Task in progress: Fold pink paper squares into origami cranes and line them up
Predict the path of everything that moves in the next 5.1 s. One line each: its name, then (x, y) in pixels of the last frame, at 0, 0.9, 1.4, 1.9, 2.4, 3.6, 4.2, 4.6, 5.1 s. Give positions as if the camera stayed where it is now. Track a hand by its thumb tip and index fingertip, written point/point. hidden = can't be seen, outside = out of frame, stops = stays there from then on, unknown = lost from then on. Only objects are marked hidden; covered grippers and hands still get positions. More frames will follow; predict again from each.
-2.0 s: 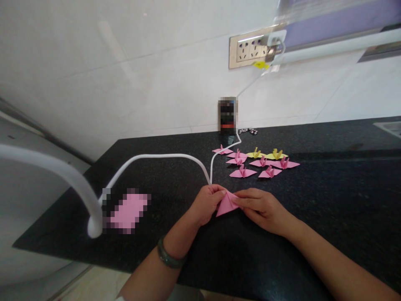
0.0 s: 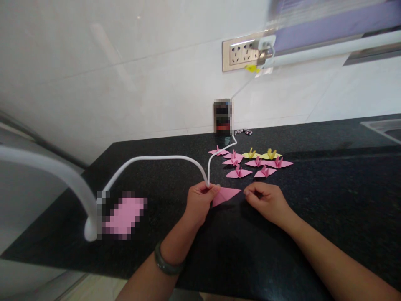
partly folded pink origami paper: (224, 195) (234, 196) (234, 196) (243, 201) (243, 209) (237, 202) (236, 206) (235, 197) (232, 191)
left hand: (221, 189)/(221, 191) (227, 191)/(227, 200) (226, 190)/(226, 199) (235, 201)/(236, 209) (235, 199)/(236, 212) (237, 202)/(238, 209) (229, 196)/(226, 214) (236, 201)/(238, 207) (234, 198)/(236, 202)
right hand: (247, 194)/(246, 197) (243, 192)/(236, 199) (240, 198)/(233, 198) (238, 205)/(238, 203) (239, 211)/(234, 203) (239, 198)/(240, 200) (238, 200)/(240, 205) (239, 199)/(239, 197) (240, 193)/(246, 202)

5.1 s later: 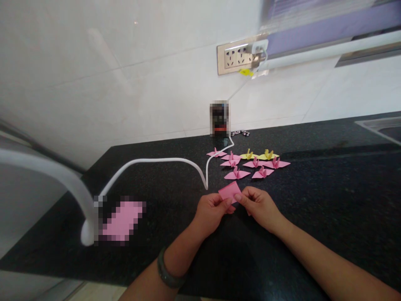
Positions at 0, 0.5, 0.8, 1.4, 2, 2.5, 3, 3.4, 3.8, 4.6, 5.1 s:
partly folded pink origami paper: (230, 193) (229, 201) (230, 200) (232, 199) (228, 204) (227, 206) (227, 207) (227, 207) (229, 210) (229, 197) (230, 196)
left hand: (232, 200)/(235, 204) (228, 196)/(231, 198) (226, 194)/(229, 193) (226, 194)/(230, 192) (225, 194)/(228, 196) (224, 195)/(229, 199) (227, 196)/(227, 199) (228, 196)/(228, 199) (231, 200)/(232, 206) (229, 196)/(231, 203) (229, 198)/(231, 207)
right hand: (238, 195)/(244, 203) (237, 197)/(239, 199) (237, 199)/(237, 201) (238, 197)/(234, 196) (239, 206)/(227, 198) (237, 209)/(225, 206) (232, 205)/(234, 206) (232, 204)/(237, 211) (234, 207)/(238, 213) (237, 206)/(234, 190) (237, 204)/(232, 203)

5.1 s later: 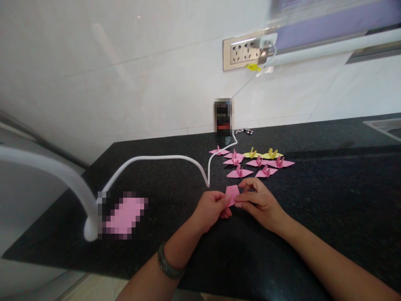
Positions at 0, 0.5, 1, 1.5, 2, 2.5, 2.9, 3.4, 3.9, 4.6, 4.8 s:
partly folded pink origami paper: (232, 195) (235, 193) (235, 194) (237, 197) (239, 198) (240, 195) (241, 203) (237, 203) (238, 209) stops
left hand: (232, 196)/(233, 206) (235, 198)/(238, 207) (236, 200)/(236, 209) (234, 202)/(236, 210) (239, 205)/(238, 216) (235, 201)/(239, 209) (239, 204)/(239, 203) (237, 200)/(234, 198) (237, 204)/(233, 202) (235, 200)/(237, 205) (235, 200)/(236, 207)
right hand: (240, 203)/(235, 201) (240, 196)/(239, 200) (239, 196)/(241, 200) (237, 197)/(236, 191) (238, 200)/(240, 206) (237, 198)/(238, 202) (239, 207)/(246, 211) (239, 203)/(240, 204) (240, 202)/(239, 201) (238, 201)/(238, 205) (238, 200)/(239, 206)

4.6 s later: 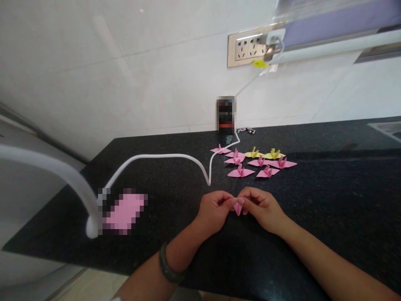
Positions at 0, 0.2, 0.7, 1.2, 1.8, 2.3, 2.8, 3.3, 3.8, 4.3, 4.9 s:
partly folded pink origami paper: (238, 206) (237, 207) (238, 196) (240, 197) (237, 202) (236, 206) (237, 202) (237, 202) (235, 198) (240, 196) (232, 195)
left hand: (236, 200)/(237, 205) (236, 200)/(237, 207) (237, 199)/(236, 198) (236, 198)/(237, 199) (236, 198)/(233, 195) (234, 199)/(232, 197) (235, 197)/(236, 198) (234, 199)/(237, 200) (240, 204)/(241, 204) (239, 204)/(240, 206) (228, 190)/(233, 191)
right hand: (239, 200)/(239, 204) (239, 200)/(240, 206) (244, 195)/(241, 188) (244, 199)/(242, 199) (240, 199)/(237, 195) (241, 200)/(239, 198) (241, 200)/(236, 194) (240, 201)/(239, 206) (241, 197)/(239, 202) (245, 191)/(243, 198) (240, 204)/(231, 196)

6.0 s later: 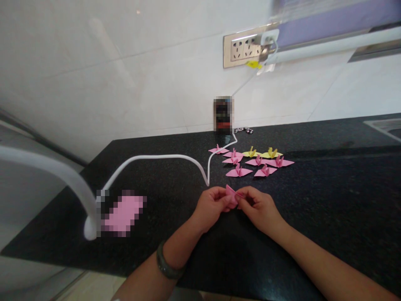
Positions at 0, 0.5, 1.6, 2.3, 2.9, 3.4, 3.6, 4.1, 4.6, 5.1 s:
left hand: (233, 198)/(234, 196) (232, 195)/(232, 188) (226, 189)/(228, 191) (230, 191)/(231, 195) (225, 187)/(228, 194) (228, 191)/(231, 193) (230, 192)/(234, 193) (229, 193)/(233, 191) (232, 200)/(234, 192) (227, 190)/(231, 191)
right hand: (239, 198)/(235, 196) (240, 193)/(237, 199) (240, 194)/(233, 197) (242, 195)/(237, 196) (242, 195)/(237, 198) (239, 197)/(236, 194) (241, 195)/(236, 194) (241, 197)/(235, 196) (240, 198)/(236, 191) (239, 207)/(232, 200)

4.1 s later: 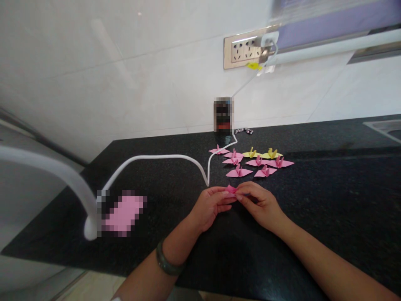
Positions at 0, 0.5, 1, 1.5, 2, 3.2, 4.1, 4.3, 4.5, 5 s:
partly folded pink origami paper: (231, 191) (231, 195) (231, 196) (236, 193) (236, 193) (235, 195) (236, 201) (237, 202) (238, 201) (242, 200)
left hand: (229, 193)/(234, 191) (232, 200)/(234, 193) (227, 191)/(232, 191) (234, 200)/(237, 198) (234, 200)/(235, 204) (228, 190)/(237, 195) (236, 198)/(241, 202) (238, 202)/(243, 203) (241, 206)/(243, 202) (235, 201)/(241, 201)
right hand: (241, 197)/(236, 196) (240, 198)/(237, 191) (239, 207)/(232, 201) (242, 193)/(238, 198) (238, 195)/(235, 197) (238, 201)/(230, 196) (241, 203)/(231, 200) (240, 202)/(235, 207) (239, 200)/(234, 205) (241, 194)/(235, 196)

